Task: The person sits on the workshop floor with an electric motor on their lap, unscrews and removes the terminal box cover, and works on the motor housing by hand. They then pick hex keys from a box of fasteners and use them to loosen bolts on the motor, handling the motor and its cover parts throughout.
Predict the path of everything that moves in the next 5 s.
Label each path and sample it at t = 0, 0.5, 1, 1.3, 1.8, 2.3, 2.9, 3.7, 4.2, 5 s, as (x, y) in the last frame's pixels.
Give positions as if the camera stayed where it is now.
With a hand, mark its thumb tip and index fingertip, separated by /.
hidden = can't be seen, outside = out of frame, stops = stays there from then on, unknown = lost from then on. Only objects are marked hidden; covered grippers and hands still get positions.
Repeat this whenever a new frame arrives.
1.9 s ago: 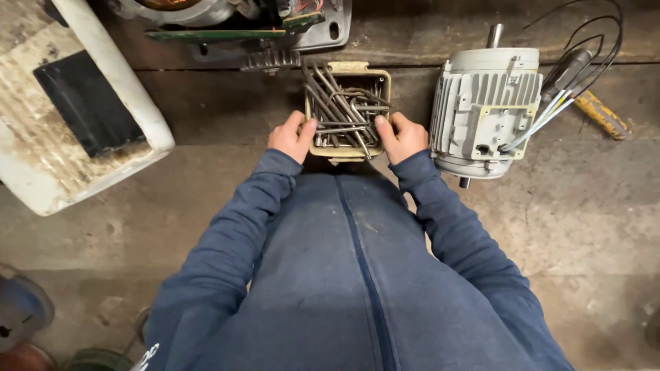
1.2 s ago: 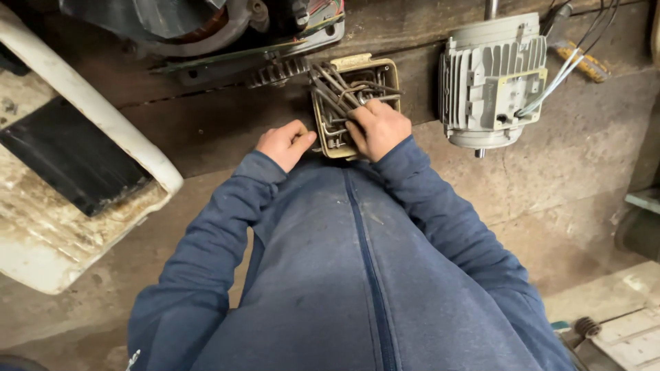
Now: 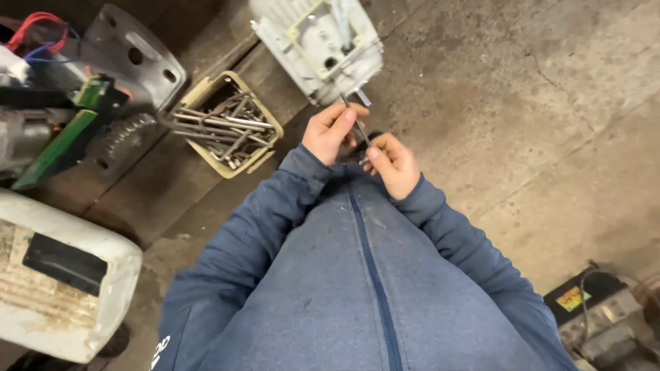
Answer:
medium dark hex key: (358, 126) (403, 109) (378, 115) (291, 153) (144, 171) (133, 175) (156, 167) (176, 157) (168, 159) (177, 165)
small dark hex key: hidden hidden hidden hidden hidden hidden (115, 124) (120, 153) (127, 159) (143, 168)
left hand: (349, 111)/(363, 114) (363, 98)/(372, 97) (356, 107)/(368, 104) (306, 148)/(317, 143) (196, 163)/(206, 152) (197, 165)/(200, 152) (213, 162)/(209, 152) (215, 145)/(224, 132) (214, 148)/(214, 137) (215, 163)/(226, 154)
right hand: (370, 153)/(367, 154) (393, 132)/(393, 136) (382, 140)/(385, 140) (323, 171)/(326, 166) (212, 128)/(212, 121) (224, 107)/(227, 100) (197, 113)/(198, 101) (212, 145)/(218, 138) (210, 148)/(204, 139) (212, 178)/(227, 171)

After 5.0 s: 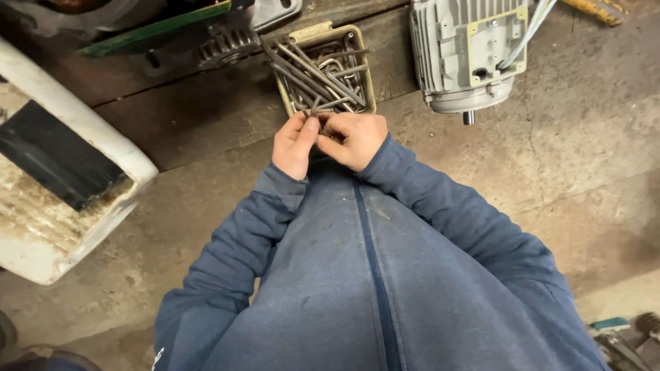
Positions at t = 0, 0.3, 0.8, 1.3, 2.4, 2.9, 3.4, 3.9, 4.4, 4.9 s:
bunch of large dark hex keys: (306, 72) (306, 72) (306, 72) (304, 70) hidden hidden (338, 10) stops
medium dark hex key: (316, 117) (272, 135) (233, 97) (239, 100) (199, 103) stops
small dark hex key: (323, 115) (262, 118) (242, 101) (232, 101) stops
long dark hex key: hidden hidden hidden hidden (322, 59) (322, 59) (322, 59) (341, 56) (292, 66) (290, 84)
left hand: (312, 121)/(324, 115) (274, 120)/(281, 120) (251, 108)/(244, 101) (240, 110)/(236, 98) (243, 107)/(238, 96) (239, 118)/(235, 107) (265, 114)/(264, 102) (320, 77)/(317, 67) (285, 89)/(277, 80) (292, 111)/(285, 106)
right hand: (317, 139)/(331, 137) (311, 152)/(330, 144) (352, 123)/(362, 122) (303, 116)/(310, 47) unknown

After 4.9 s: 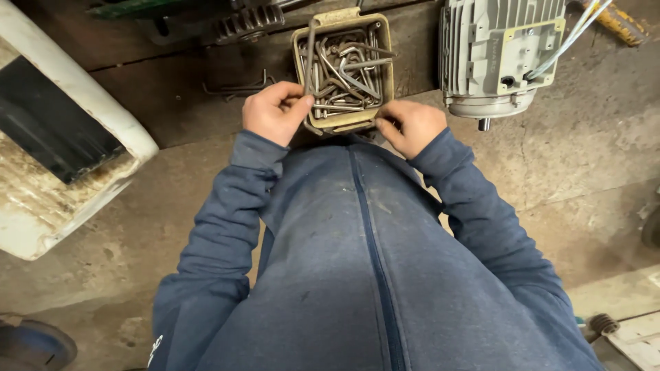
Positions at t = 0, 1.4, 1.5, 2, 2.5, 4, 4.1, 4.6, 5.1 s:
long dark hex key: (309, 70) (292, 59) (293, 58) (288, 60) (278, 65) (261, 90) (262, 90) (282, 80) (334, 57)
thin silver hex key: hidden hidden hidden hidden hidden (307, 86) (304, 87) (304, 92) (397, 127)
left hand: (308, 98)/(302, 93) (292, 88)/(292, 81) (293, 86)/(293, 79) (289, 88)/(290, 80) (278, 91)/(279, 83) (247, 110)/(250, 102) (250, 111)/(252, 102) (272, 102)/(269, 93) (321, 83)/(314, 72)
right hand: (377, 125)/(380, 118) (365, 62)/(373, 38) (352, 82)/(353, 58) (311, 66)/(312, 43) (321, 61)/(332, 48) (304, 88)/(298, 71) (305, 88)/(299, 68) (301, 97)/(310, 88) (410, 137)/(415, 137)

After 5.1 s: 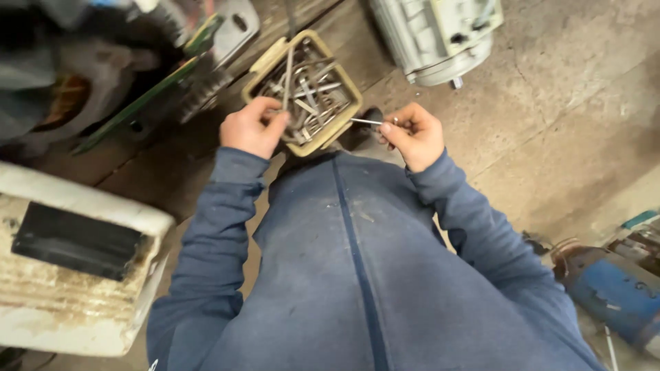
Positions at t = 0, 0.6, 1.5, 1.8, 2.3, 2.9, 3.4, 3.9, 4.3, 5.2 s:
thin silver hex key: (371, 122) (467, 96) (470, 87) (473, 81) (472, 85) (484, 86) (473, 84) (468, 82) (475, 80) (479, 83)
left hand: (285, 114)/(276, 106) (468, 99)/(472, 100) (463, 82)/(470, 84) (463, 82)/(471, 84) (470, 81)/(476, 77) (474, 81)/(483, 76) (472, 86)/(478, 80) (471, 81)/(478, 75) stops
right hand: (387, 126)/(392, 124) (481, 121)/(479, 107) (492, 101)/(494, 91) (495, 102)/(499, 94) (488, 102)/(497, 87) (510, 105)/(497, 95) (499, 97)/(492, 99) (489, 97)/(479, 101) (491, 98)/(505, 94) (486, 102)/(500, 89)

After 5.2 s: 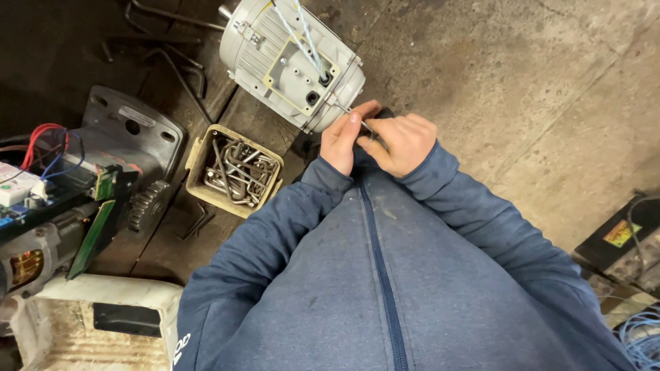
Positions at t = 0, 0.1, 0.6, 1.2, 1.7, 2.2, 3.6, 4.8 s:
thin silver hex key: (358, 120) (359, 120) (357, 118) (343, 148) (331, 146) stops
left hand: (354, 115)/(372, 106) (355, 114)/(373, 105) (355, 116)/(367, 100) (347, 146)/(360, 142) (326, 141)/(334, 139) (325, 141)/(333, 141) (336, 140)/(331, 151) (332, 134)/(328, 143)
right hand: (361, 141)/(369, 125) (364, 136)/(370, 128) (378, 117)/(369, 140) (358, 158)/(355, 162) (340, 156)/(340, 157) (337, 156)/(338, 159) (327, 177)/(338, 155) (339, 149)/(338, 176)

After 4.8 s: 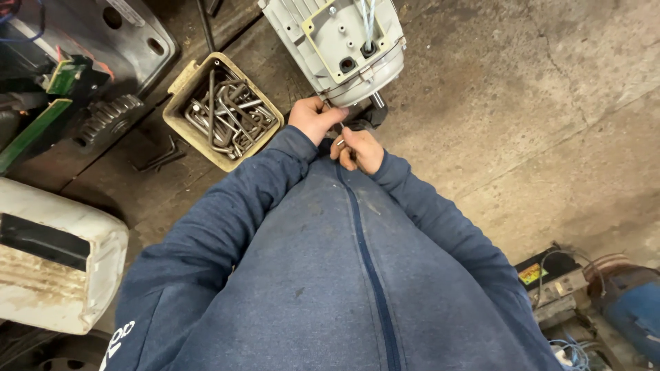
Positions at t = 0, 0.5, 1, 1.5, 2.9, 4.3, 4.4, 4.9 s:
thin silver hex key: (339, 125) (339, 124) (341, 121) (346, 131) (413, 67) (425, 69) (417, 69) (403, 86)
left hand: (344, 110)/(336, 117) (343, 109)/(331, 118) (343, 110)/(344, 104) (356, 132)/(351, 143) (410, 78)/(422, 77) (434, 125)/(426, 92) (438, 131)/(444, 104) (402, 83)/(408, 73)
right hand: (346, 128)/(336, 155) (327, 145)/(353, 140) (357, 116)/(347, 143) (367, 139)/(360, 150) (439, 89)/(437, 87) (436, 86)/(438, 86) (433, 82)/(430, 87) (423, 79)/(401, 95)

